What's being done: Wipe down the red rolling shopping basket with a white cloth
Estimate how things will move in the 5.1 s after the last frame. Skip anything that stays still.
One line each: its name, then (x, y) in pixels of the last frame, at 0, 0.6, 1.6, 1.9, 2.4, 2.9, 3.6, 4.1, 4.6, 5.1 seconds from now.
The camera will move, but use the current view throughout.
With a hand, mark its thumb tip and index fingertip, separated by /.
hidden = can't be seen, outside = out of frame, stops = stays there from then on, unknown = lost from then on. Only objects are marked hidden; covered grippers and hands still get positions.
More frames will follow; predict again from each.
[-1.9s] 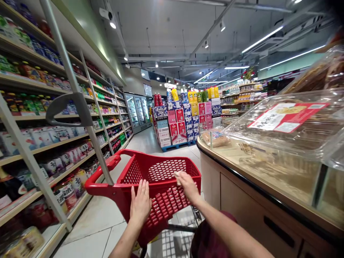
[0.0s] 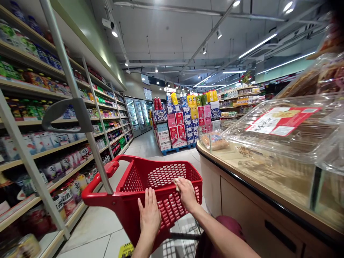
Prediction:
red shopping cart: (154, 193) (154, 195) (153, 198) (153, 199) (151, 201) (149, 200) (153, 198) stops
white cloth: (177, 183) (189, 180) (175, 186) (179, 187) (158, 192) (160, 192) (170, 188) (193, 182) (191, 182) (171, 189)
left hand: (155, 208)/(154, 190) (156, 209)/(156, 191) (145, 208)/(144, 192) (136, 211)/(137, 193) (116, 216)/(123, 197) (121, 216)/(125, 195) (144, 211)/(148, 192) (154, 209)/(158, 191) (163, 206)/(166, 190) (157, 207)/(160, 190)
right hand: (184, 187)/(177, 181) (189, 184)/(183, 180) (179, 188)/(173, 183) (179, 190)/(173, 184) (160, 194)/(154, 188) (159, 194)/(153, 189) (174, 190)/(168, 185) (192, 184)/(187, 179) (193, 186)/(187, 179) (181, 191)/(174, 185)

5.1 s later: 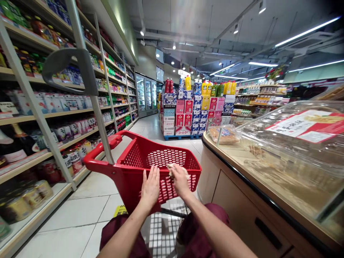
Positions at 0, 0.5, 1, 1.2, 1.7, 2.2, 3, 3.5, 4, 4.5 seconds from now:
white cloth: (170, 170) (161, 171) (165, 170) (166, 171) (150, 173) (141, 172) (161, 170) (172, 167) (168, 167) (149, 168)
left hand: (154, 182)/(159, 168) (144, 183)/(148, 168) (132, 183)/(137, 167) (132, 185)/(137, 168) (129, 184)/(134, 168) (121, 183)/(126, 167) (121, 185)/(126, 167) (137, 183)/(142, 167) (145, 183)/(151, 168) (129, 179)/(135, 165)
right hand: (179, 173)/(173, 167) (169, 175)/(163, 169) (169, 175)/(163, 170) (170, 173)/(165, 167) (156, 175)/(150, 168) (147, 175)/(141, 168) (162, 174)/(157, 167) (173, 169)/(169, 165) (173, 169)/(168, 165) (155, 174)/(150, 166)

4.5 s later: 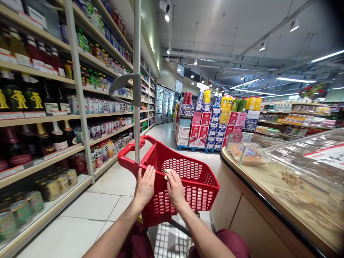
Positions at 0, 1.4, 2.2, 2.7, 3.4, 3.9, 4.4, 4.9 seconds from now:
red shopping cart: (169, 183) (177, 173) (187, 173) (185, 167) (184, 160) (194, 169) (183, 174) (188, 179)
white cloth: (167, 174) (187, 162) (207, 157) (203, 155) (197, 153) (179, 151) (208, 167) (205, 167)
left hand: (150, 181)/(156, 169) (175, 163)/(173, 158) (187, 161)/(185, 155) unknown
right hand: (173, 181)/(169, 173) (192, 166)/(183, 161) (212, 159)/(207, 154) (207, 139)/(212, 138) (207, 150)/(204, 146) (217, 160)/(212, 155) (220, 161)/(215, 156) (227, 161)/(222, 156)

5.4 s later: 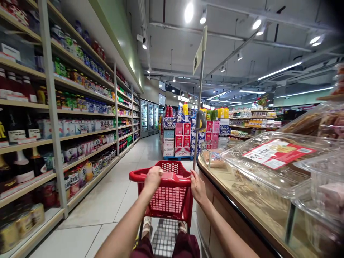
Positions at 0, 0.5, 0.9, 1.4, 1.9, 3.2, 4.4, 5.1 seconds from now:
white cloth: (161, 171) (176, 178) (179, 181) (175, 180) (169, 173) (165, 177) (170, 178) (185, 176)
left hand: (168, 173)/(172, 172) (171, 177)/(176, 172) (169, 178)/(175, 173) (167, 179)/(172, 173) (169, 175)/(174, 171) (156, 184)/(155, 175) (153, 184)/(151, 175) (148, 185)/(145, 176)
right hand: (191, 176)/(189, 171) (193, 174)/(192, 168) (187, 176)/(186, 170) (186, 176)/(185, 171) (187, 174)/(184, 168) (170, 178)/(168, 174) (174, 178)/(171, 174) (180, 177)/(177, 172)

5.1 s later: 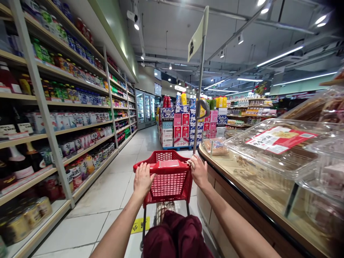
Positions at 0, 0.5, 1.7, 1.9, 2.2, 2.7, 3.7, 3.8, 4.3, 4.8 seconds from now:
white cloth: (190, 163) (180, 164) (189, 165) (164, 169) (183, 167) (172, 171) (168, 167) (186, 162) (183, 162) (174, 167)
right hand: (185, 164)/(181, 160) (180, 165)/(176, 160) (185, 167)/(181, 161) (167, 171)/(164, 167) (182, 167)/(177, 162) (173, 170)/(171, 166) (175, 167)/(167, 161) (183, 163)/(177, 158) (181, 164)/(176, 158) (177, 165)/(172, 159)

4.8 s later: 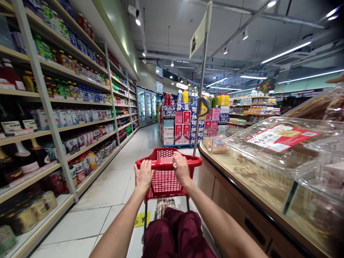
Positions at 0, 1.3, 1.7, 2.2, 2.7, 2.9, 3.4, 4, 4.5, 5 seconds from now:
red shopping cart: (167, 175) (168, 175) (166, 174) (165, 164) (162, 158) (160, 157) (157, 167) (157, 168) (160, 168) (161, 168)
white cloth: (175, 164) (161, 169) (185, 161) (178, 150) (176, 150) (174, 155) (177, 160) (185, 153) (174, 162) (166, 166)
left hand: (152, 169)/(152, 161) (152, 170)/(151, 161) (150, 168)/(149, 160) (155, 160)/(153, 156) (165, 163)/(162, 154) (169, 164)/(167, 155) (165, 172)/(164, 162) (163, 176)/(162, 165) (162, 177)/(162, 165) (160, 178)/(159, 166)
right hand: (178, 162)/(172, 156) (169, 164)/(163, 158) (186, 159)/(182, 154) (177, 151)/(172, 148) (177, 152)/(173, 148) (177, 155)/(172, 151) (182, 157)/(177, 154) (183, 155)/(179, 151) (177, 160)/(173, 157) (168, 165)/(165, 162)

